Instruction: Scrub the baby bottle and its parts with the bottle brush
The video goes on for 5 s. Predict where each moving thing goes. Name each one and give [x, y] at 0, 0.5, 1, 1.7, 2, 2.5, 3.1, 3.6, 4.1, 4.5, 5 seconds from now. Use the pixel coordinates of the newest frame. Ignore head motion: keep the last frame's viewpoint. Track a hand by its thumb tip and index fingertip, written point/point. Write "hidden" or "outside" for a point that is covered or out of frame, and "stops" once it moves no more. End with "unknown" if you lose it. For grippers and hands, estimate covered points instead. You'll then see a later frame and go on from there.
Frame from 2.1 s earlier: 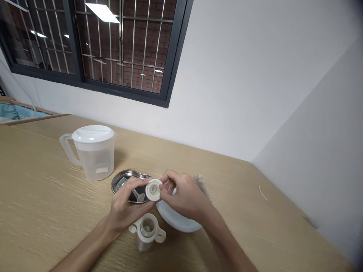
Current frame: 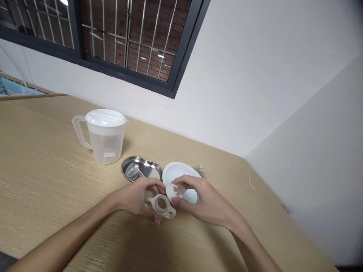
white collar ring with nipple: [173, 192] [190, 223] [202, 237] [214, 239] [213, 239] [213, 238] [213, 238] [212, 238] stops
weighted straw with clear disc: [140, 173] [140, 173] [148, 179] [163, 164] [162, 177] [159, 179] [159, 181] [158, 195] [157, 199] stops
left hand: [156, 222]/[167, 192] [144, 174]/[153, 172] [148, 176]/[152, 178] [174, 165]/[168, 150] [172, 182]/[169, 165] [169, 184]/[166, 168] [169, 185]/[165, 170] [167, 201]/[167, 190] [165, 207]/[168, 190] [162, 205]/[166, 193] [163, 206]/[171, 197]
right hand: [174, 198]/[173, 188] [192, 228]/[189, 212] [207, 240]/[203, 224] [216, 244]/[216, 233] [215, 244]/[216, 234] [215, 244]/[215, 233] [216, 244]/[215, 234] [214, 244]/[214, 232] stops

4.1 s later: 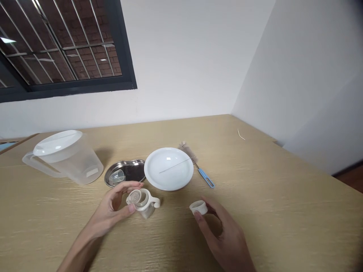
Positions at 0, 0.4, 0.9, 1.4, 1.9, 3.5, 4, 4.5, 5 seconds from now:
white collar ring with nipple: [199, 208] [197, 208] [197, 208] [172, 199] [135, 197] hidden [129, 208] [139, 204] [131, 209]
baby bottle with two handles: [145, 205] [145, 205] [145, 205] [145, 206] [139, 206] [144, 206] [142, 206] [143, 207] [140, 211]
left hand: [136, 204]/[140, 185] [138, 202]/[141, 188] [141, 202]/[146, 190] [142, 201]/[144, 191] [141, 205]/[145, 192] [143, 220]/[141, 194] [143, 218]/[140, 197] [144, 217]/[139, 198] [141, 214]/[140, 199]
right hand: [200, 213]/[202, 202] [198, 214]/[201, 201] [199, 214]/[201, 202] [174, 199]/[174, 191] [138, 204]/[129, 197] unknown

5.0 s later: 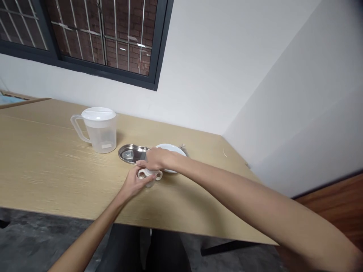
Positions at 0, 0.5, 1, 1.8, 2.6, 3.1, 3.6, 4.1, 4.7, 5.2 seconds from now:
baby bottle with two handles: [150, 177] [147, 176] [149, 176] [147, 173] [149, 171] [145, 172] [144, 172] stops
clear bottle cap: [128, 155] [128, 155] [128, 155] [128, 155] [128, 155] [128, 154] [141, 144] [146, 161] [145, 164] [145, 164]
left hand: [156, 174]/[153, 168] [155, 177]/[150, 164] [156, 178]/[150, 164] [154, 180]/[150, 164] [152, 175]/[149, 161] [146, 173]/[144, 162] [147, 174]/[145, 163] stops
right hand: [141, 169]/[153, 169] [155, 176]/[150, 172] [146, 172]/[151, 168] [148, 174]/[153, 170] [166, 154]/[163, 158] [128, 152]/[128, 147] [138, 148]/[141, 139] [146, 167]/[144, 155] [146, 171]/[142, 158] [146, 172]/[143, 158]

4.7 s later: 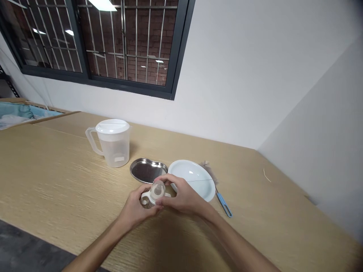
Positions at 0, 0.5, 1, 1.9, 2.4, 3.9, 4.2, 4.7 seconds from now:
white collar ring with nipple: [157, 193] [158, 191] [158, 191] [157, 192] [157, 192] [172, 195] stops
baby bottle with two handles: [153, 200] [154, 199] [154, 199] [154, 200] [154, 201] [169, 206] stops
clear bottle cap: [158, 188] [158, 188] [159, 188] [158, 189] [158, 189] [173, 192] stops
left hand: [159, 205]/[157, 190] [158, 205]/[157, 190] [158, 204]/[157, 190] [158, 205]/[157, 189] [156, 205]/[157, 189] [150, 168]/[150, 170] [150, 159]/[145, 172] [152, 171]/[145, 182]
right hand: [159, 203]/[155, 182] [158, 204]/[156, 183] [159, 203]/[156, 182] [158, 202]/[156, 181] [158, 202]/[156, 182] [231, 179]/[232, 175] [233, 179]/[235, 177] [238, 179]/[236, 180]

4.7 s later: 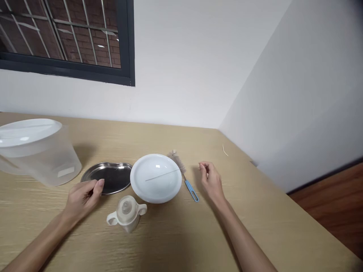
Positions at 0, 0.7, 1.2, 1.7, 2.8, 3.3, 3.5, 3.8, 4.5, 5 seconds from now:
left hand: [103, 184]/[95, 200] [104, 185]/[103, 195] [96, 182]/[91, 197] [80, 170]/[76, 186] [86, 178]/[80, 199] [90, 175]/[86, 191] [89, 174]/[83, 189] [87, 173]/[81, 190] [85, 177]/[79, 190] [82, 178]/[82, 196]
right hand: [201, 165]/[199, 165] [200, 168]/[202, 169] [197, 168]/[202, 167] [199, 169]/[204, 169] [196, 171]/[202, 166] [195, 171]/[199, 166] [194, 172]/[198, 166] [192, 173]/[196, 167] [194, 172]/[194, 176] [200, 169]/[203, 181]

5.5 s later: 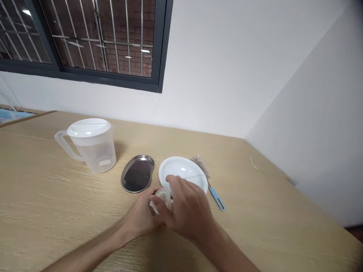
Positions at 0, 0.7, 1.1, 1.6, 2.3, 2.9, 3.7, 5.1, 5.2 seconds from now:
clear bottle cap: [163, 196] hidden hidden [160, 197] [199, 173] [207, 171] [191, 187] [181, 178] [181, 178]
left hand: [166, 213]/[166, 195] [165, 210]/[161, 213] [166, 214]/[163, 209] unknown
right hand: [158, 195]/[167, 190] [147, 186]/[161, 196] [155, 191]/[163, 198] [156, 192]/[164, 200] [198, 165]/[193, 159] [210, 169]/[208, 157] [187, 185]/[190, 177] [156, 210]/[167, 201] [156, 209]/[166, 201]

